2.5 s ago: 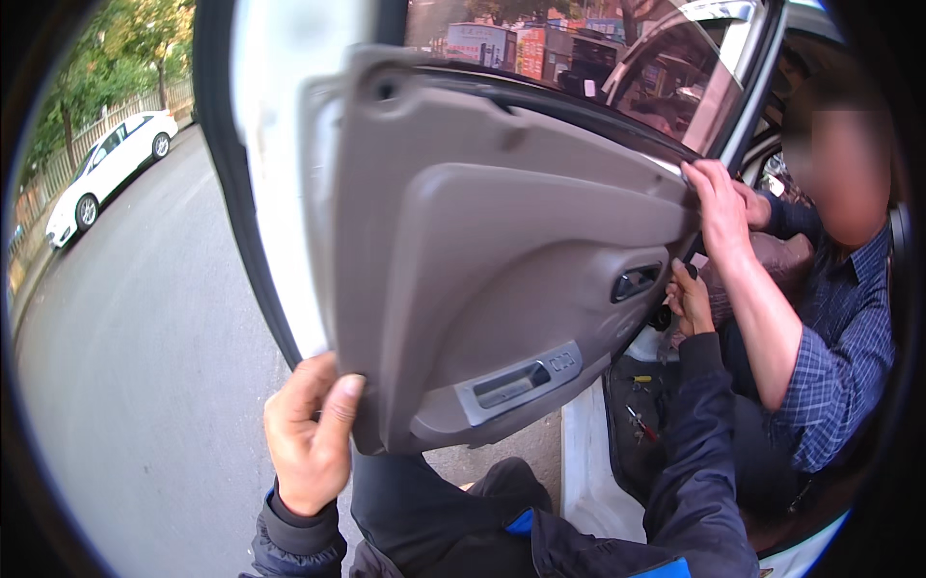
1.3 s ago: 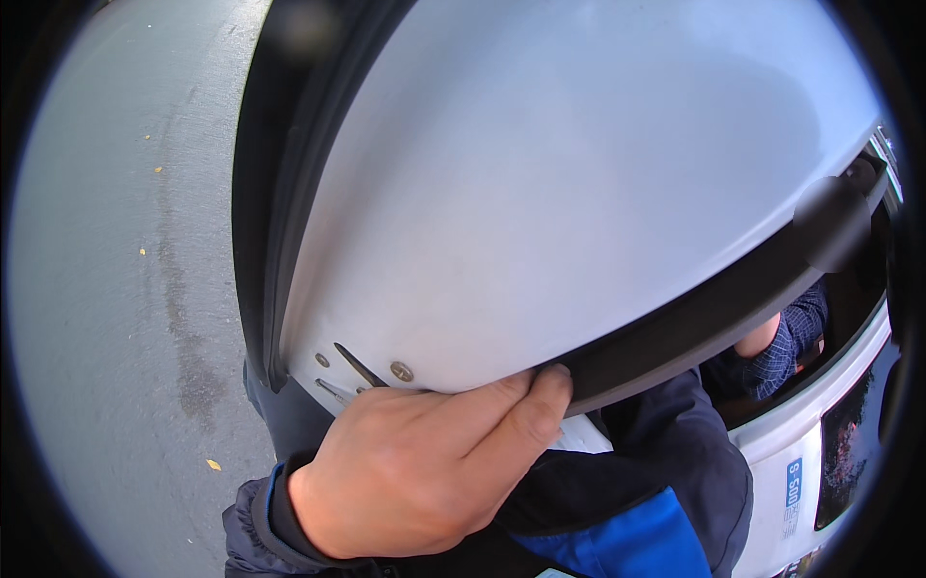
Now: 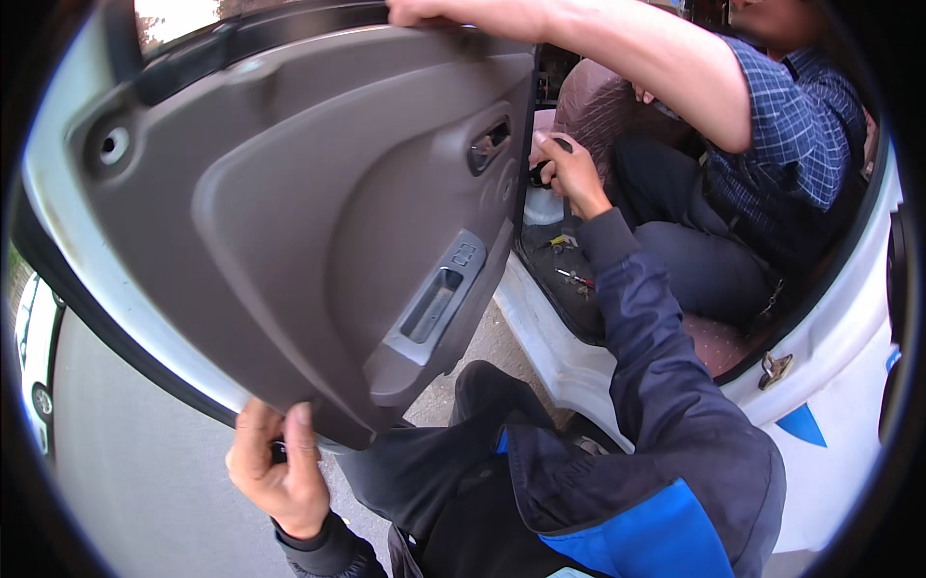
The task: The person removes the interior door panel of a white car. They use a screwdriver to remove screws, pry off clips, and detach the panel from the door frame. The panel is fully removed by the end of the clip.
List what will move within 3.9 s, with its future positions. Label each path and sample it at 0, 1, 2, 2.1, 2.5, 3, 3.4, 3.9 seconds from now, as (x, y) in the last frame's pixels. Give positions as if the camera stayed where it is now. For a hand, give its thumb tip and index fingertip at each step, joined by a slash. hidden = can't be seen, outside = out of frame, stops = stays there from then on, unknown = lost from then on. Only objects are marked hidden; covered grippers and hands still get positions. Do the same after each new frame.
gray-brown interior door panel: (354, 231) (329, 204) (330, 222) (325, 221) (319, 215) (315, 211) (316, 209) (317, 204)
chrome door handle in black housing: (489, 146) (438, 131) (426, 150) (421, 149) (412, 144) (409, 144) (406, 146) (412, 140)
thin metal screwdriver: hidden hidden (454, 391) (453, 390) (440, 388) (439, 384) stops
left hand: (296, 409)/(278, 384) (179, 380)/(161, 344) (405, 332)/(427, 341) (400, 332)/(425, 343) (400, 338)/(414, 345) (408, 337)/(416, 341) (413, 331)/(405, 337) (406, 331)/(397, 338)
right hand: (538, 137)/(534, 143) (467, 145)/(473, 133) (445, 162)/(456, 147) (441, 162)/(451, 146) (463, 138)/(475, 117) (453, 153)/(473, 121) (441, 161)/(463, 131) (450, 152)/(465, 134)

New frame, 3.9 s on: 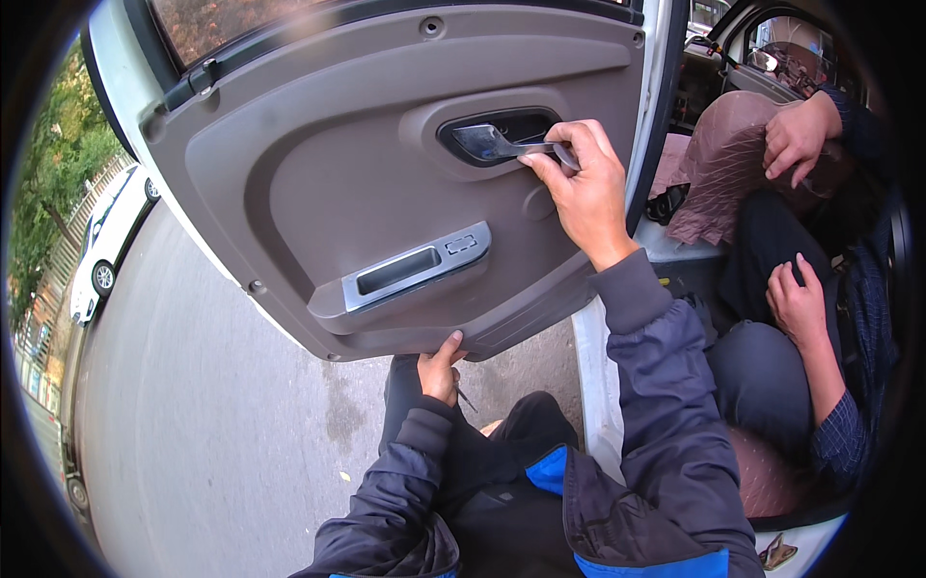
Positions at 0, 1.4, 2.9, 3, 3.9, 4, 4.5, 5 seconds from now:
gray-brown interior door panel: (402, 181) (394, 192) (412, 185) (412, 185) (424, 175) (421, 175) (392, 168) (375, 166)
right hand: (530, 162)/(552, 144) (523, 176)/(545, 165) (495, 168)/(516, 146) (496, 167)/(515, 143) (498, 162)/(523, 134) (504, 154)/(525, 133) (521, 161)/(542, 152) (517, 210)/(529, 187)

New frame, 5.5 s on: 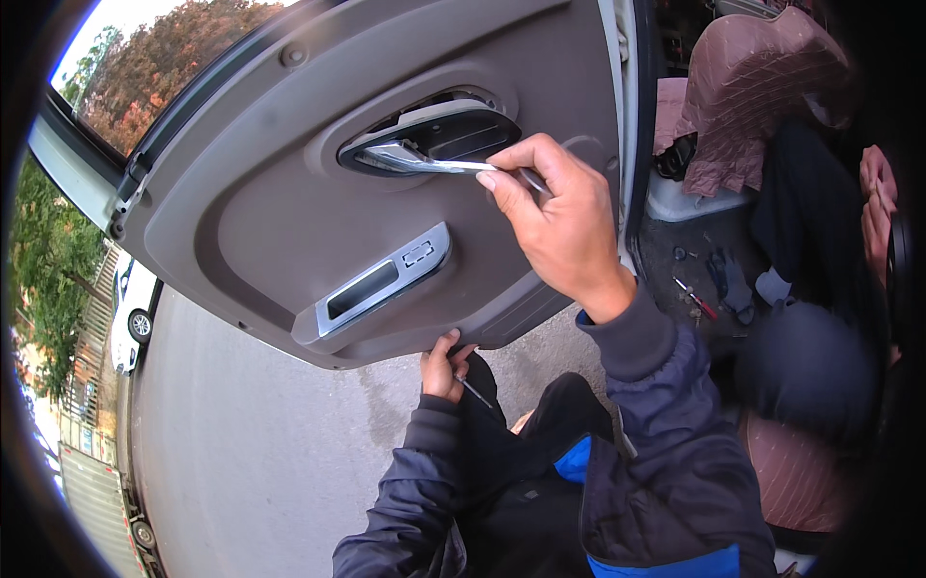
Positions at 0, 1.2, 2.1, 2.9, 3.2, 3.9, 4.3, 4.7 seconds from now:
gray-brown interior door panel: (354, 188) (373, 193) (402, 180) (408, 184) (418, 180) (420, 179) (406, 181) (410, 184)
chrome door handle in black housing: (430, 142) (413, 141) (460, 132) (462, 131) (474, 131) (488, 118) (480, 127) (495, 128)
right hand: (490, 177)/(498, 167) (455, 129)/(424, 102) (506, 143)/(482, 94) (488, 151)/(498, 94) (489, 155)/(528, 108) (509, 132)/(523, 92) (504, 146)/(534, 94) (518, 147)/(551, 107)

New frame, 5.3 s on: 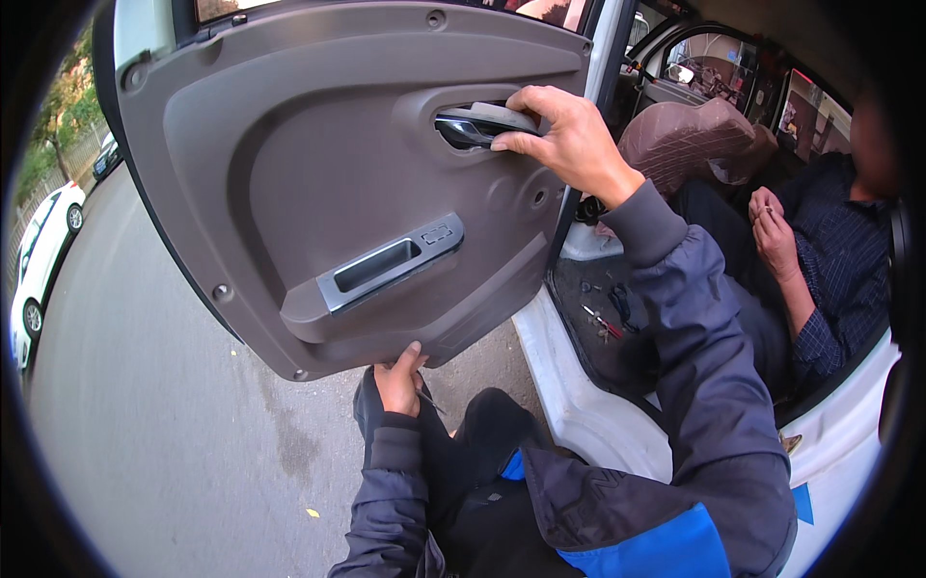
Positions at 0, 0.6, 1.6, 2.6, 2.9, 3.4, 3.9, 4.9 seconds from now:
gray-brown interior door panel: (369, 181) (368, 182) (388, 182) (466, 187) (503, 193) (664, 231) (662, 207) (609, 188)
chrome door handle in black housing: (489, 129) (490, 128) (498, 136) (580, 171) (545, 162) (486, 150) stops
thin metal screwdriver: (430, 400) (412, 405) (410, 407) (431, 404) (450, 412) hidden hidden (514, 427)
left hand: (414, 344)/(402, 340) (406, 353)/(399, 346) (395, 364)/(383, 353) (426, 370)/(416, 357) (449, 379)/(439, 369) (560, 367)/(554, 351) (571, 342)/(556, 315) (521, 424)/(526, 426)
right hand: (502, 144)/(516, 111) (515, 145)/(514, 108) (513, 153)/(513, 117) (579, 174)/(575, 168) (653, 233)/(646, 229) (615, 354)/(610, 369) (578, 360)/(584, 339) (533, 344)/(528, 321)

